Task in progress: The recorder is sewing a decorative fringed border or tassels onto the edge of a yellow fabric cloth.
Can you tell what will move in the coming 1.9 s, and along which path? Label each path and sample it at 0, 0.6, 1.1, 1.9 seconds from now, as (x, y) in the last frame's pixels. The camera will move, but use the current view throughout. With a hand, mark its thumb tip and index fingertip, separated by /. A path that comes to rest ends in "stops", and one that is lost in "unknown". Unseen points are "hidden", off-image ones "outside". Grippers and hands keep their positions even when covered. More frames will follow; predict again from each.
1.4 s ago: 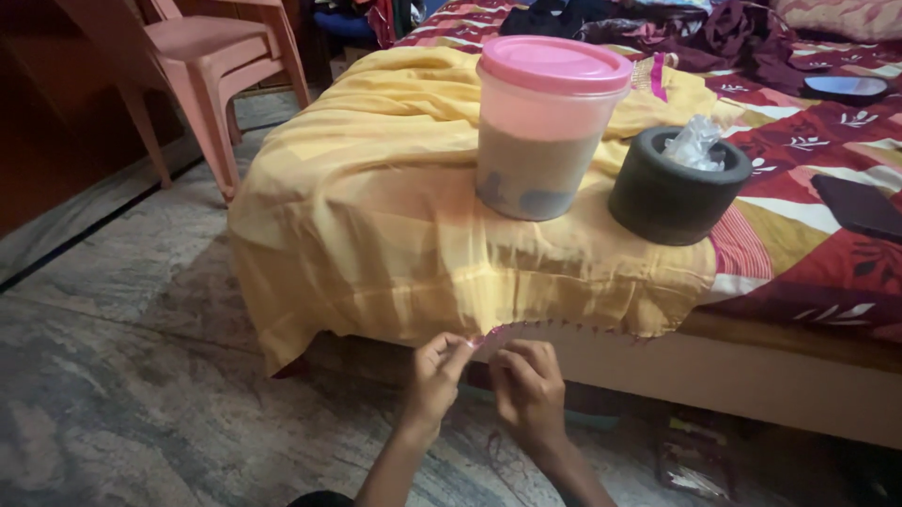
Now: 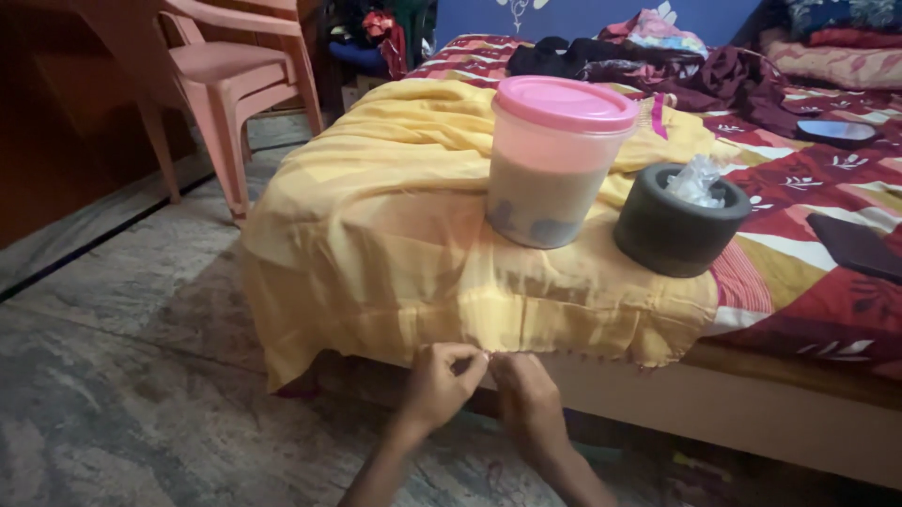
left hand: (484, 354)/(485, 356) (487, 351)/(494, 353) (470, 382)/(471, 375) (482, 375)/(478, 373)
right hand: (495, 377)/(493, 361) (497, 352)/(500, 347) (500, 379)/(495, 374) (505, 375)/(499, 374)

